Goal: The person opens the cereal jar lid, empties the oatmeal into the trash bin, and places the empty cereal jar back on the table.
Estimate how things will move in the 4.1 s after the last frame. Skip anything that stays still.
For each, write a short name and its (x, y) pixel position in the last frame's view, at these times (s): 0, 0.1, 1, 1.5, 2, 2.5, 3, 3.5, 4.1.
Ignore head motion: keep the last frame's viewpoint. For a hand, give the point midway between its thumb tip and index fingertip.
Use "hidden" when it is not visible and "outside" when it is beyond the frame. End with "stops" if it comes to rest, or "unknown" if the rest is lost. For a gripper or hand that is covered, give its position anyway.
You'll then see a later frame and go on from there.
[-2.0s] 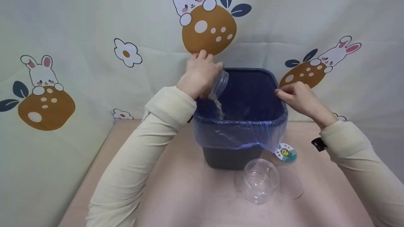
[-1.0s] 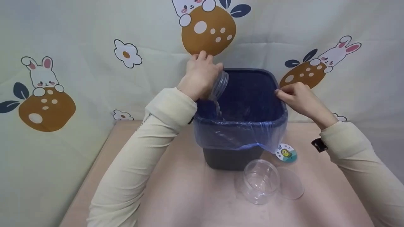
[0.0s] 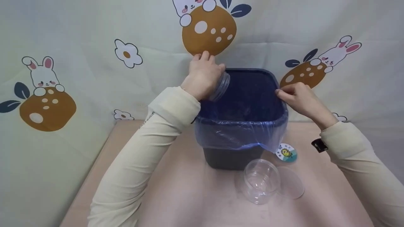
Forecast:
clear plastic cereal jar: (211, 81) (211, 80) (214, 79) (214, 78) (213, 78) (211, 76) (213, 72) (219, 67) (226, 66)
left hand: (211, 80) (211, 80) (215, 79) (217, 74) (217, 74) (216, 69) (220, 66) (231, 63) (242, 68)

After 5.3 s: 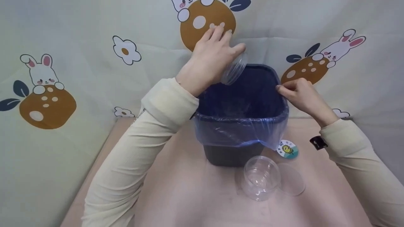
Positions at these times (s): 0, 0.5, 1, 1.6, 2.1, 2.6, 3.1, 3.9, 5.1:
clear plastic cereal jar: (224, 61) (232, 69) (222, 72) (211, 76) (187, 69) (171, 83) (172, 110) (179, 136) (178, 137)
left hand: (226, 56) (240, 60) unknown

